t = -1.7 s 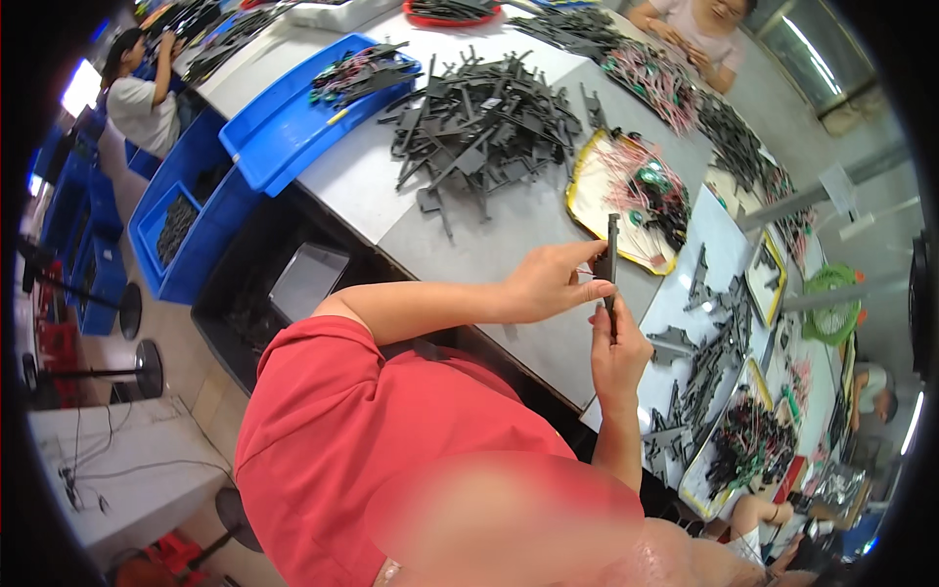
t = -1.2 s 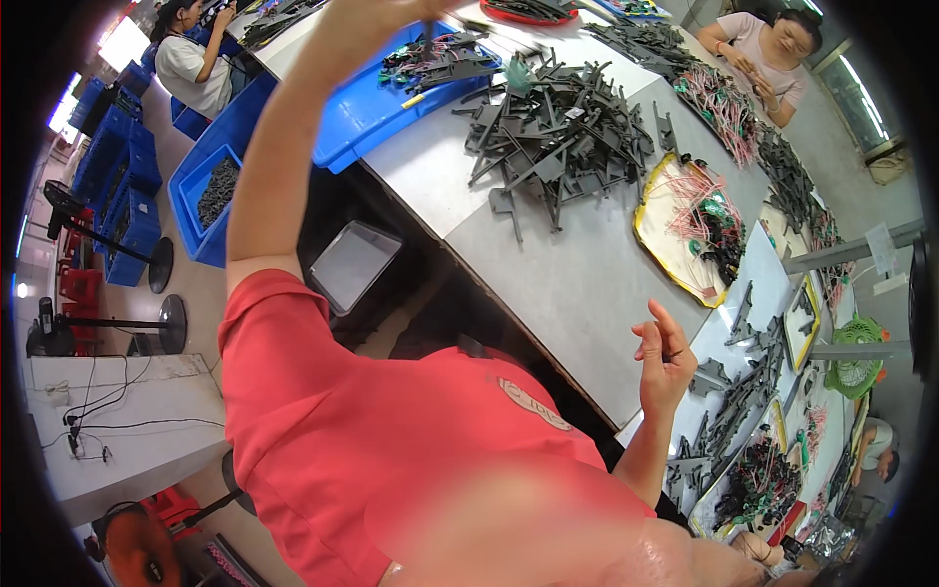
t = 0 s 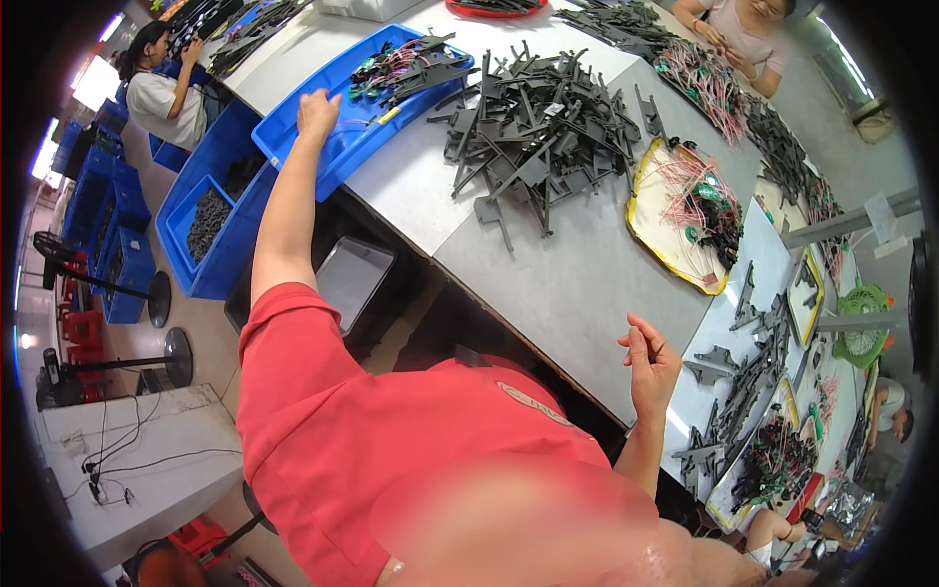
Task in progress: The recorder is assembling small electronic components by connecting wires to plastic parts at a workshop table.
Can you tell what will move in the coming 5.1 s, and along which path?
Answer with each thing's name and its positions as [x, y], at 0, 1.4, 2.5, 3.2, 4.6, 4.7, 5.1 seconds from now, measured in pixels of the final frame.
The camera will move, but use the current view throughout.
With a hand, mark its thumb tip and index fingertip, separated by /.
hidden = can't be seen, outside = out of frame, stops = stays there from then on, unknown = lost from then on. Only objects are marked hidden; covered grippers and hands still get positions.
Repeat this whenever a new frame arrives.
black plastic part with long rod: hidden [533, 245] [650, 249] [615, 250] [603, 247] [613, 241] [625, 237]
pink wire harness with green speaker and circuit board: hidden [704, 161] [639, 348] [640, 335] [629, 330] [624, 338] [655, 320]
small blue-handled screwdriver: hidden hidden [690, 326] [670, 302] [657, 318] [682, 311] [718, 331]
short wire bundle with green speaker and black switch: [346, 123] [322, 120] stops
left hand: [340, 93]/[327, 90] [536, 231]/[536, 221] [650, 231]/[665, 243] [608, 233]/[625, 241] [599, 233]/[608, 242] [610, 225]/[619, 234] [620, 219]/[633, 227]
right hand: [636, 331]/[631, 319] [718, 157]/[726, 165] [666, 317]/[666, 305] [650, 297]/[645, 290] [626, 318]/[632, 305] [644, 313]/[647, 303] [720, 293]/[714, 285]

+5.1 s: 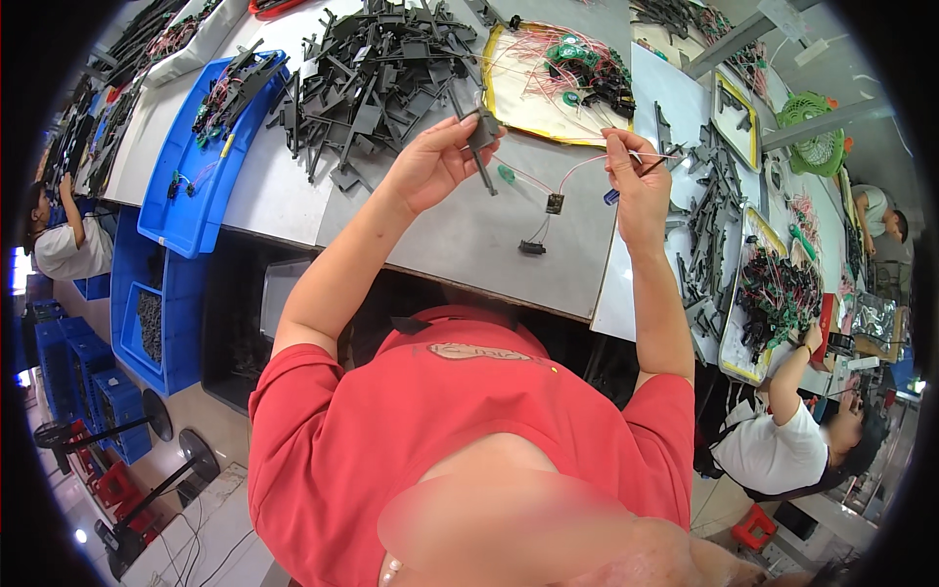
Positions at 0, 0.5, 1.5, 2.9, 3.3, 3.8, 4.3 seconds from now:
black plastic part with long rod: [480, 134] [419, 132] [521, 177] [528, 209] [516, 218] [518, 230] [515, 240]
pink wire harness with green speaker and circuit board: [553, 200] [532, 161] [550, 167] [477, 236] [475, 242] [479, 241] [473, 248]
small blue-handled screwdriver: [631, 181] [649, 190] [652, 190] hidden [622, 191] hidden hidden
left hand: [464, 118]/[485, 119] [408, 118]/[419, 114] [527, 170]/[536, 173] [561, 176]/[576, 188] [553, 168]/[572, 203] [544, 183]/[558, 207] [554, 211]/[569, 224]
right hand: [611, 140]/[604, 136] [633, 148]/[631, 154] [611, 189]/[603, 174] [579, 166]/[583, 150] [572, 171]/[577, 164] [566, 200]/[568, 189] [562, 214]/[565, 198]

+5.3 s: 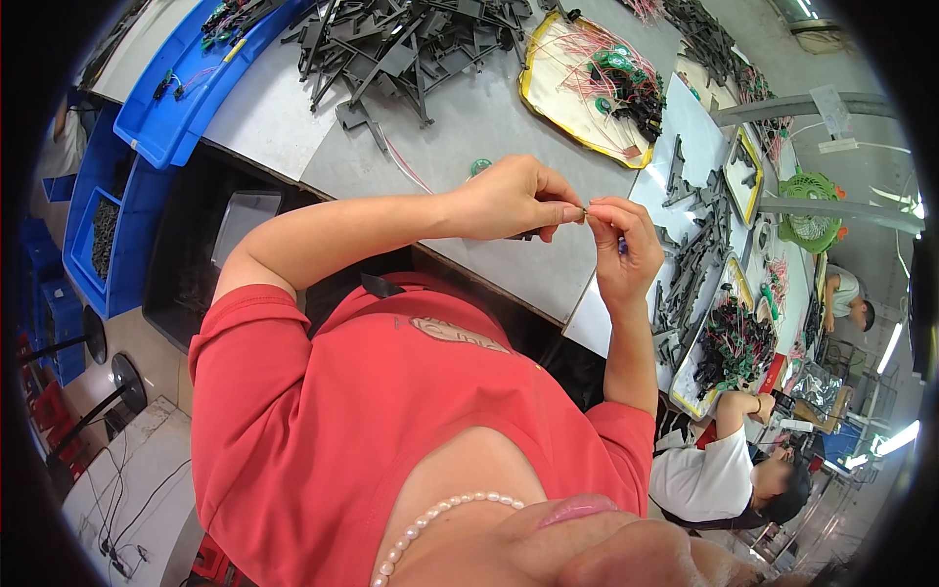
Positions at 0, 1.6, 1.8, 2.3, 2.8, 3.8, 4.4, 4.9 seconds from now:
black plastic part with long rod: [546, 223] [553, 202] [557, 197] [554, 179] [547, 167] [552, 182] [577, 212] [573, 185]
pink wire harness with green speaker and circuit board: [448, 188] [452, 201] [456, 196] [433, 189] [418, 179] [417, 187] [426, 190] [516, 221]
small blue-handled screwdriver: [624, 245] [617, 233] [609, 228] [604, 221] [589, 221] hidden [627, 235] [605, 209]
left hand: [578, 215]/[574, 222] [578, 209]/[582, 205] [574, 200]/[583, 190] [573, 191]/[580, 194] [570, 176]/[579, 166] [566, 189]/[573, 177] [581, 208]/[588, 201] [564, 198]/[587, 186]
right hand: [592, 214]/[598, 208] [594, 204]/[587, 198] [598, 191]/[595, 200] [608, 183]/[596, 184] [609, 177]/[595, 156] [583, 219]/[588, 171] [637, 185]/[622, 188] [589, 181]/[582, 165]

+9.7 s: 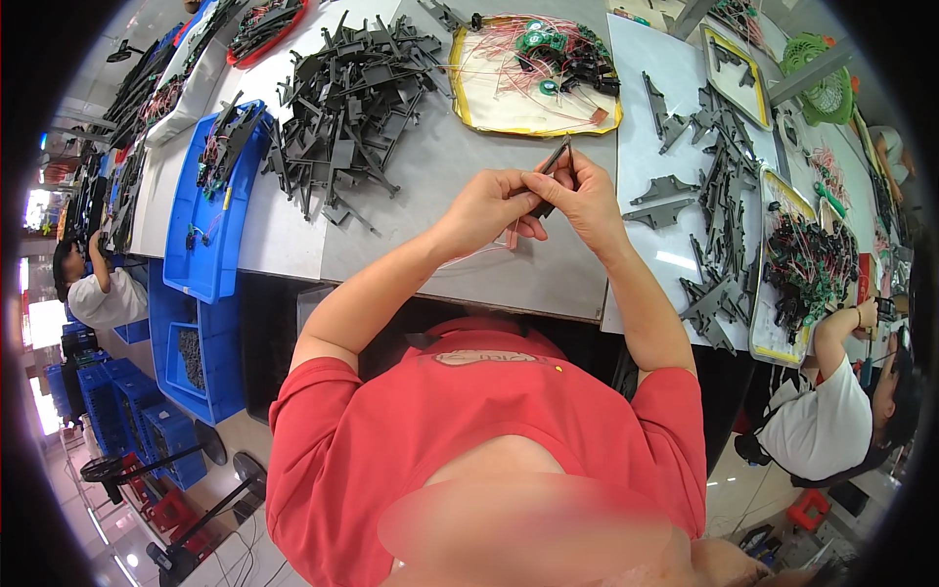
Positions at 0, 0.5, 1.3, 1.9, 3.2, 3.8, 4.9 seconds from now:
black plastic part with long rod: [544, 194] [536, 194] [546, 157] [557, 158] [501, 164] [500, 229] [529, 198]
pink wire harness with green speaker and circuit board: [509, 241] [504, 244] [515, 215] [494, 187] [476, 249] [447, 259] [421, 218]
small blue-handled screwdriver: [574, 176] [576, 179] [610, 189] [636, 199] [623, 144] hidden [606, 177]
left hand: [540, 198]/[551, 193] [537, 202]/[553, 184] [458, 195]/[470, 199] [436, 183]/[445, 175] [525, 188]/[532, 186] [526, 169]/[552, 173] [546, 199]/[554, 207]
right hand: [534, 177]/[537, 172] [545, 178]/[536, 162] [590, 170]/[597, 159] [601, 188]/[603, 181] [569, 142]/[564, 134] [567, 171]/[559, 161] [557, 183]/[558, 177]

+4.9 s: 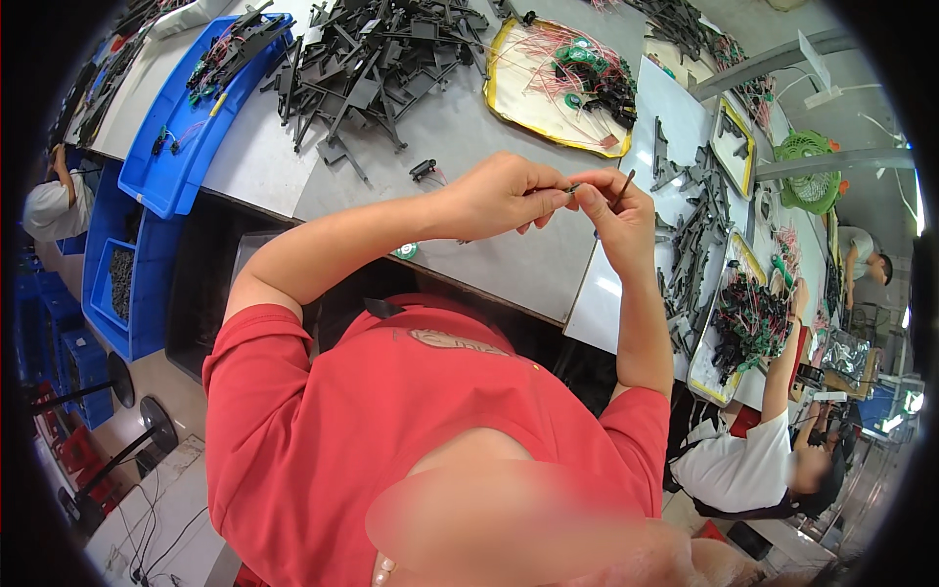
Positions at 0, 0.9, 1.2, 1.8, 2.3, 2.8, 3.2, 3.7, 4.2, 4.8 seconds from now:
black plastic part with long rod: [546, 192] [533, 194] [536, 193] [537, 187] [544, 181] [548, 179] [549, 174] [535, 209] [534, 174] [533, 178]
pink wire harness with green speaker and circuit board: [434, 179] [438, 183] [436, 182] [426, 173] [424, 173] [426, 173] [426, 176] [417, 237] [473, 234] [476, 237]
small blue-handled screwdriver: [621, 195] [599, 204] [597, 204] [603, 195] [601, 203] [606, 193] [610, 185] [616, 175] [603, 203] [577, 205]
left hand: [568, 198]/[565, 208] [563, 200]/[563, 214] [563, 199]/[556, 214] [556, 189]/[545, 190] [557, 187]/[550, 196] [562, 185]/[557, 197] [558, 184]/[546, 197] [569, 205]/[569, 194] [552, 186]/[557, 187] [548, 190]/[549, 191]
right hand: [577, 187]/[575, 182] [571, 182]/[565, 185] [577, 183]/[565, 184] [566, 179]/[563, 178] [570, 176]/[568, 159] [588, 208]/[577, 164] [587, 208]/[574, 159] [584, 164]/[580, 166] [583, 171]/[569, 164] [560, 180]/[552, 172]

